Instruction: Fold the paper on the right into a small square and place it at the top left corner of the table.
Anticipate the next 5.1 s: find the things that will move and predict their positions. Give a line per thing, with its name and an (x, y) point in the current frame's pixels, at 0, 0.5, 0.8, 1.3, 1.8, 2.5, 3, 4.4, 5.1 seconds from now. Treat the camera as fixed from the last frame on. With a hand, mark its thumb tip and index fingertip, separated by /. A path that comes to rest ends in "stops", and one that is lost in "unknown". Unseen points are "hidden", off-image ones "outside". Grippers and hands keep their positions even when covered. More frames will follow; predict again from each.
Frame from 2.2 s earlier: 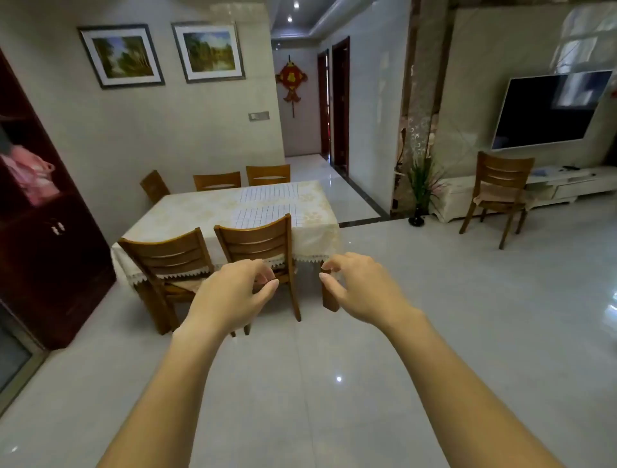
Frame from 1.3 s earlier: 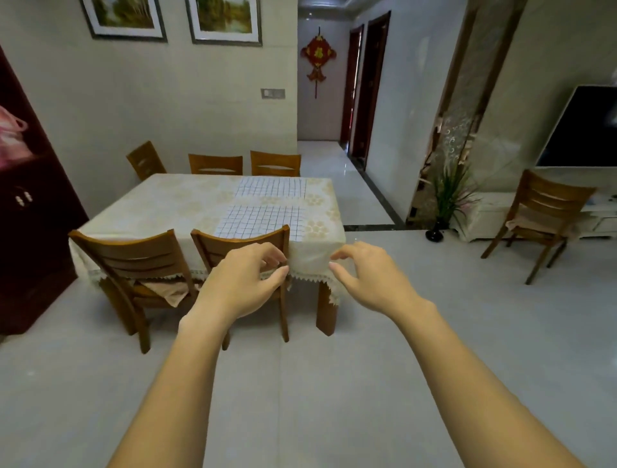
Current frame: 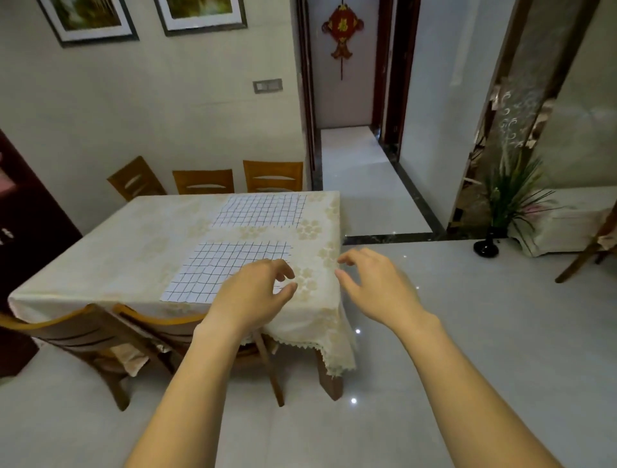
white grid-patterned sheet: (259, 209) (259, 209) (259, 209) (259, 209) (259, 209) (259, 209) (259, 209) (271, 210) (272, 216)
left hand: (297, 281)/(295, 274) (310, 217)/(310, 214) (310, 201)/(308, 199) (316, 187)/(314, 187) (311, 178)/(308, 180) (281, 170)/(277, 172) (268, 185)/(258, 188) (259, 225)/(248, 227) (261, 233)/(249, 239)
right hand: (337, 269)/(339, 258) (343, 203)/(345, 204) (332, 190)/(334, 192) (330, 174)/(328, 177) (322, 166)/(320, 170) (288, 158)/(287, 162) (263, 169)/(259, 170) (272, 215)/(261, 206) (281, 228)/(264, 219)

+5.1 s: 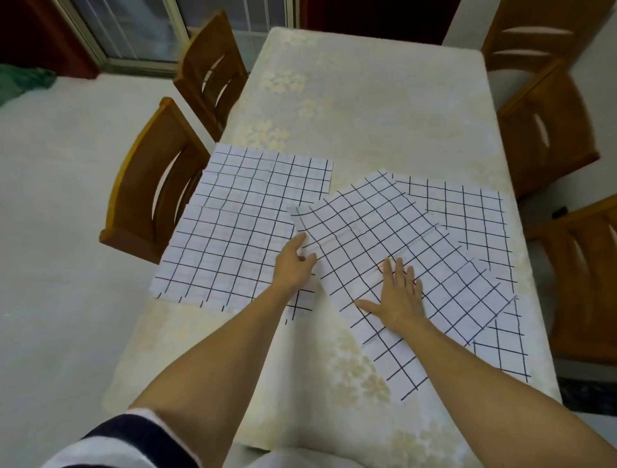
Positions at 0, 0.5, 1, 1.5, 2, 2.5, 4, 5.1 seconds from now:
white grid-patterned sheet: (397, 276) (366, 263) (362, 266) (357, 270) (352, 274) stops
left hand: (313, 254)/(304, 233) (287, 275)/(286, 294) (337, 271)/(322, 234) (325, 273)/(309, 235) (345, 273)/(335, 238) (352, 236)/(347, 212) (338, 295)/(335, 267) (336, 230)/(326, 206)
right hand: (354, 299)/(390, 259) (325, 292)/(360, 247) (358, 281)/(388, 251) (324, 270)/(343, 236) (353, 259)/(364, 236) (359, 236)/(368, 216) (352, 301)/(363, 274) (373, 237)/(390, 216)

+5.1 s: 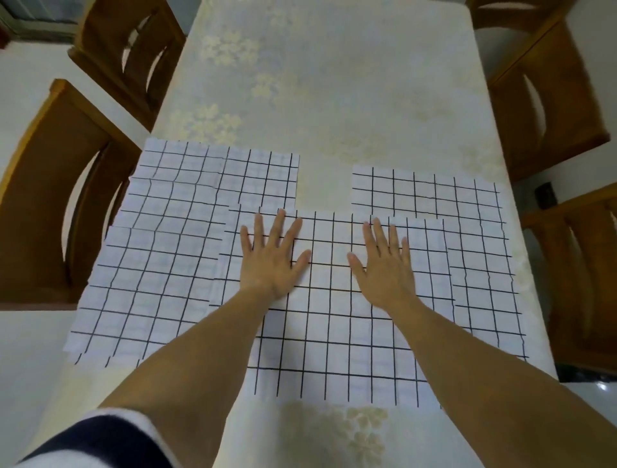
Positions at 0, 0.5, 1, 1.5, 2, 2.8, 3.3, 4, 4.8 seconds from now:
white grid-patterned sheet: (331, 299) (331, 299) (331, 299) (331, 299) (346, 305) (277, 316) (267, 308) (279, 302) (279, 302)
left hand: (307, 249)/(293, 217) (312, 319)/(309, 285) (316, 326)/(301, 284) (335, 326)/(333, 253) (341, 338)/(331, 246) (274, 293)/(269, 230) (228, 294)/(223, 227) (222, 292)/(220, 217) (282, 309)/(289, 255)
right hand: (353, 254)/(372, 224) (323, 329)/(334, 296) (401, 332)/(427, 299) (417, 298)/(462, 288) (460, 288)/(462, 317) (311, 246)/(314, 229) (215, 281)/(231, 260) (226, 309)/(245, 261) (313, 275)/(318, 251)

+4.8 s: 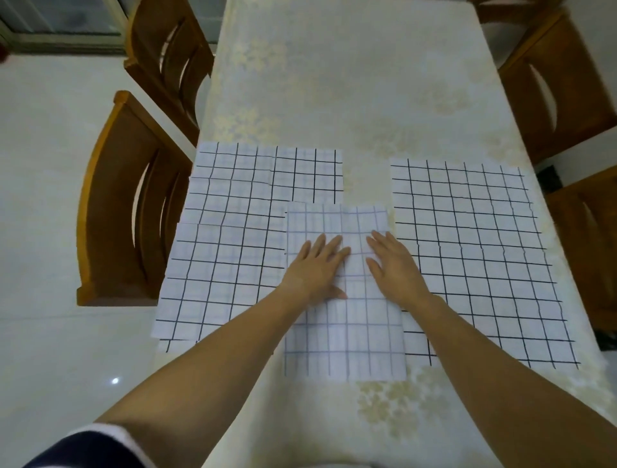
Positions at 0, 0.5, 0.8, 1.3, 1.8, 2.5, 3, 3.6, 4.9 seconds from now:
white grid-patterned sheet: (343, 287) (343, 287) (343, 287) (343, 287) (342, 285) (384, 329) (377, 302) (373, 302) (380, 299)
left hand: (344, 292)/(346, 243) (380, 323)/(390, 272) (377, 328)/(396, 283) (383, 342)/(403, 322) (376, 313)/(397, 289) (385, 253)/(378, 252) (332, 240)/(331, 223) (348, 327)/(356, 254) (374, 333)/(366, 253)
right hand: (369, 260)/(370, 238) (387, 240)/(383, 220) (385, 237)/(384, 213) (383, 267)/(383, 234) (397, 304)/(408, 302) (438, 304)/(443, 302) (435, 245)/(445, 225) (390, 276)/(405, 249) (459, 280)/(470, 298)

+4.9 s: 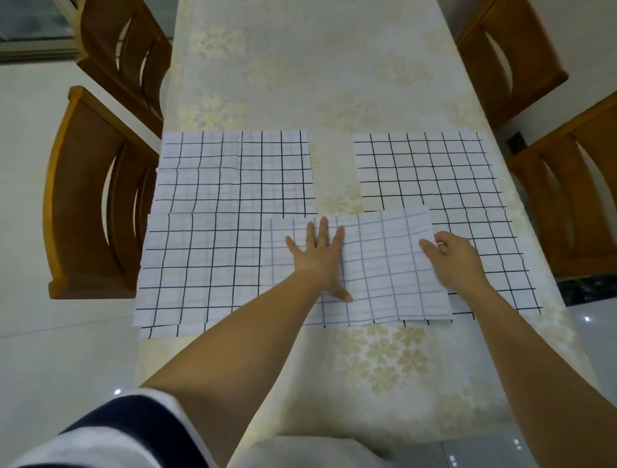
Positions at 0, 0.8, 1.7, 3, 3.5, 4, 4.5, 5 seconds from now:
white grid-patterned sheet: (353, 267) (307, 271) (308, 272) (320, 272) stops
left hand: (350, 300)/(337, 226) (277, 254)/(269, 221) (294, 224)/(293, 202) (275, 246)/(260, 224) (318, 303)/(310, 236) (303, 310)/(288, 236) (322, 285)/(309, 229) (322, 307)/(310, 231)
right hand: (423, 240)/(435, 256) (272, 243)/(288, 206) (331, 257)/(352, 238) (355, 231)/(365, 212) (323, 264)/(332, 236) (329, 259)/(349, 228) (323, 247)/(335, 220) (360, 257)/(379, 268)

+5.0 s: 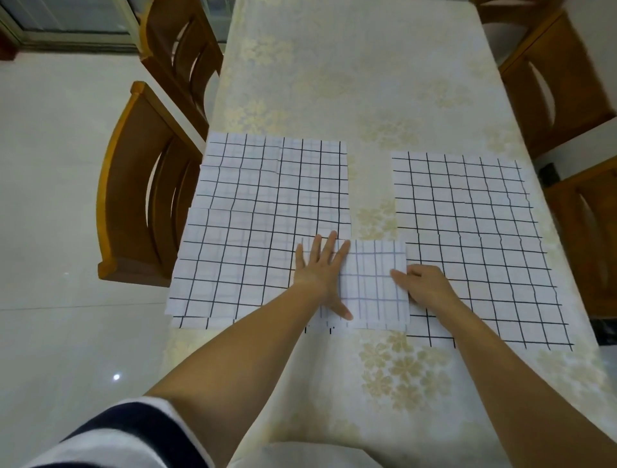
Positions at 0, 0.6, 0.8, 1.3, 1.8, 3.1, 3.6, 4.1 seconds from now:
white grid-patterned sheet: (351, 282) (350, 286) (336, 288) (327, 286) (341, 288) (349, 285) stops
left hand: (348, 317)/(343, 240) (350, 311)/(342, 235) (327, 264)/(318, 226) (312, 253)/(303, 229) (318, 252)/(314, 241) (333, 265)/(333, 241) (349, 309)/(339, 255) (349, 299)/(334, 248)
right hand: (391, 272)/(410, 285) (366, 257)/(374, 266) (342, 254)/(351, 263) (346, 277)/(358, 283) (351, 277)/(358, 272) (367, 262)/(377, 236) (341, 289)/(355, 258) (350, 277)/(361, 247)

